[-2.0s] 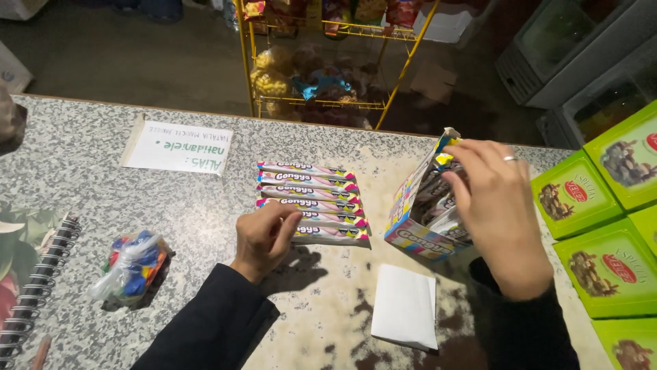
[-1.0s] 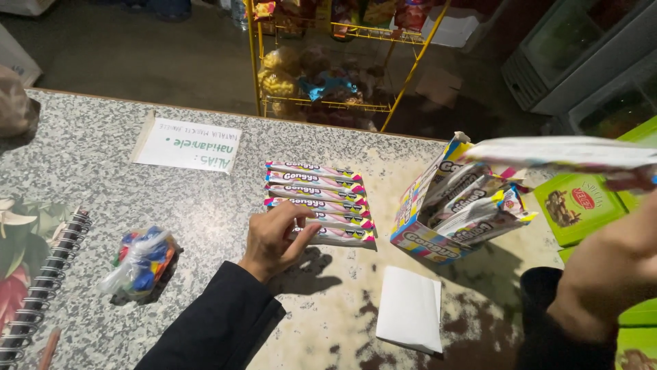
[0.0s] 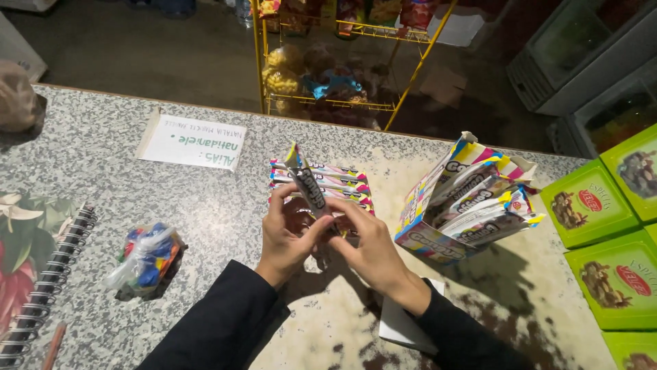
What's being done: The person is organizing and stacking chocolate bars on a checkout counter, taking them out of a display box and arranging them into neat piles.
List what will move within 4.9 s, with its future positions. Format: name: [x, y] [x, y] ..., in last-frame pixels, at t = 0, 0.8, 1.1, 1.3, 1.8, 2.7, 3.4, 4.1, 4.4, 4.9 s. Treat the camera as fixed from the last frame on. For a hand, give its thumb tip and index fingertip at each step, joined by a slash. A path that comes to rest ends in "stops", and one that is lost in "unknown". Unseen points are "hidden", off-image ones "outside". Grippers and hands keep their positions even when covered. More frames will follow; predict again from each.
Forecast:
Gongys candy bar: [311, 192] [316, 200] [318, 201] [319, 201] [320, 202] [321, 252] [318, 243] stops
Gongys candy bar: hidden hidden hidden hidden hidden hidden hidden [459, 185] [470, 185] [453, 248]
left hand: [329, 217]/[303, 185] [282, 192]/[298, 217] [273, 196]/[299, 227] [272, 193]/[297, 222] [278, 189]/[295, 209] [223, 181]/[257, 203] [226, 180]/[259, 205] [230, 180]/[264, 196] [296, 185]/[298, 193] [381, 277]/[377, 228]
right hand: [327, 237]/[322, 195] [357, 213]/[338, 196] [366, 212]/[342, 195] [362, 212]/[342, 196] [363, 209]/[349, 193] [356, 261]/[357, 250] [352, 250]/[352, 240] [484, 174]/[477, 158] [490, 164]/[484, 159] [513, 223]/[503, 181]

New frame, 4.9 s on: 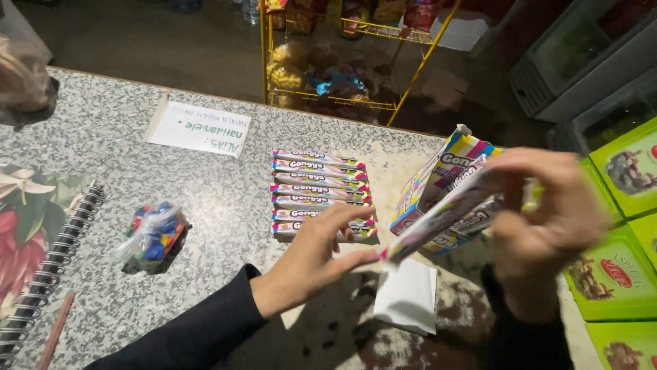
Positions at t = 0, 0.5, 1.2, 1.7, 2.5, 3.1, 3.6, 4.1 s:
Gongys candy bar: [441, 214] [340, 205] [327, 185] [331, 184] [317, 245] [324, 241] stops
Gongys candy bar: hidden hidden hidden hidden hidden hidden [464, 176] [542, 161]
left hand: [377, 259]/[374, 213] [355, 215]/[347, 208] [296, 161]/[303, 174] [287, 159]/[302, 170] [260, 138]/[272, 136] [276, 147]/[278, 140] [291, 156]/[291, 146] [320, 179]/[325, 167]
right hand: [500, 206]/[492, 166] [348, 206]/[350, 170] [353, 215]/[344, 191] [364, 210]/[359, 192] [346, 260]/[349, 245] [434, 178]/[432, 169] [494, 173]/[486, 165] [652, 151]/[625, 141]

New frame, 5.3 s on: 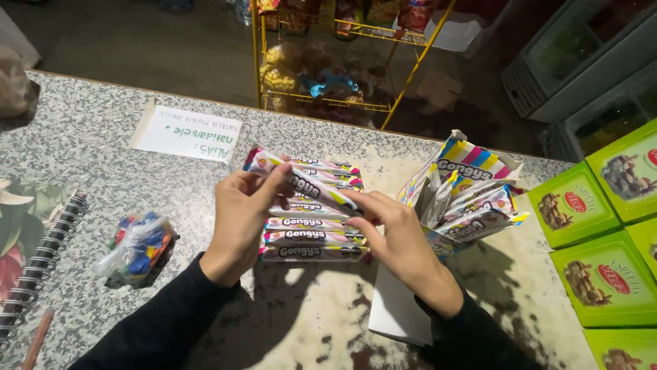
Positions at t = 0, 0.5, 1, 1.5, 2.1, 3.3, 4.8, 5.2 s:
Gongys candy bar: [306, 185] [310, 173] [309, 168] [311, 175] [327, 177] stops
Gongys candy bar: hidden hidden hidden hidden hidden [372, 245] [315, 183] [317, 191]
left hand: [291, 166]/[289, 166] [261, 148]/[278, 160] [259, 159]/[242, 148] [268, 164]/[258, 145] [288, 173]/[284, 150] [370, 272]/[373, 229] [275, 160]/[288, 189] [278, 164]/[274, 146]
right hand: [348, 218]/[339, 189] [359, 200]/[354, 175] [355, 188]/[345, 171] [360, 196]/[344, 175] [420, 186]/[429, 159] [394, 198]/[398, 167] [357, 200]/[341, 182] [359, 202]/[350, 195]

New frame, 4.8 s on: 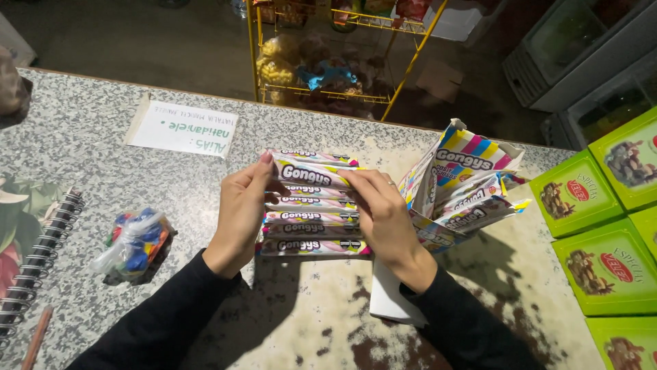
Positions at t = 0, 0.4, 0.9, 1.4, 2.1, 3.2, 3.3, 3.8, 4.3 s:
Gongys candy bar: hidden hidden hidden hidden [484, 182] [311, 192] [306, 187] [317, 180] [317, 186]
left hand: [271, 153]/[285, 182] [273, 157]/[269, 138] [285, 164]/[282, 146] [285, 164]/[286, 146] [294, 173]/[300, 168] [331, 200]/[331, 200] [319, 189]/[316, 188] [281, 153]/[292, 181] [276, 155]/[280, 154]
right hand: [355, 192]/[338, 174] [358, 195]/[348, 188] [353, 201]/[330, 189] [414, 172]/[400, 156] [536, 164]/[540, 159] [335, 240]/[335, 187] [341, 225]/[333, 189] [365, 198]/[349, 175] [366, 192]/[358, 182]

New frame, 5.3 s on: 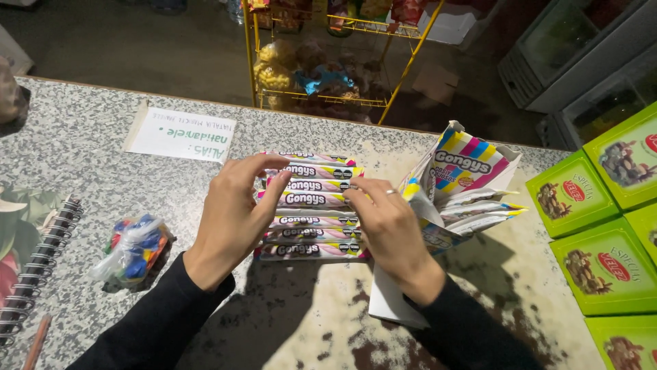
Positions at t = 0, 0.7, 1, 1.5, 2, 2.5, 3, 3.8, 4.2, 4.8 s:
Gongys candy bar: hidden [432, 179] [502, 168] [385, 196] [344, 182] [282, 188] [308, 187] [307, 210] [307, 214] [315, 215]
left hand: [286, 173]/[290, 162] [294, 181]/[300, 172] [303, 187]/[306, 178] [333, 213]/[343, 194] [347, 248]/[349, 222] [329, 200]/[310, 195] [283, 162]/[292, 166] [229, 139]/[247, 127] [230, 138]/[252, 132] [259, 145]/[280, 150]
right hand: [357, 202]/[346, 197] [432, 188]/[429, 165] [539, 159]/[558, 131] [446, 173]/[453, 140] [375, 194]/[378, 146] [335, 226]/[326, 199] [352, 216]/[340, 185] [348, 217]/[336, 202] [347, 219]/[338, 209] [428, 168]/[438, 155]

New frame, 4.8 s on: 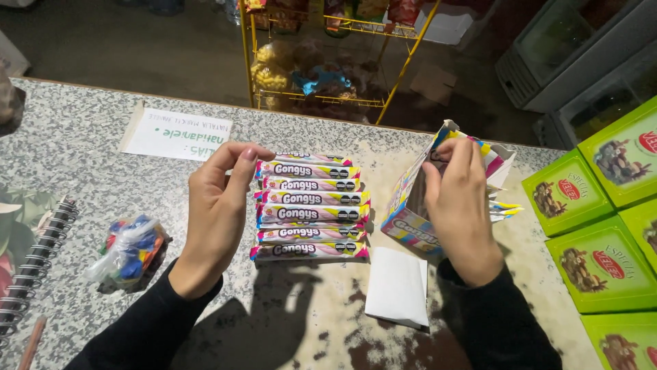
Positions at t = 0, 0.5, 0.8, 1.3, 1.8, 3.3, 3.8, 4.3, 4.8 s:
Gongys candy bar: hidden [435, 168] [464, 152] [379, 212] [281, 190] [314, 191] [308, 226] [312, 223] [324, 223]
left hand: [255, 145]/[276, 149] [259, 149]/[280, 152] [268, 159]/[285, 161] [364, 274]/[359, 240] [336, 226]/[332, 231] [269, 169]/[292, 181] [239, 157]/[259, 138] [265, 168]/[268, 144] [287, 183]/[296, 181]
right hand: [425, 167]/[434, 154] [423, 188]/[434, 171] [450, 164]/[476, 150] [360, 219]/[406, 200] [332, 247]/[320, 207] [353, 207]/[337, 189] [338, 234]/[333, 220] [350, 218]/[351, 215] [478, 201]/[477, 185]

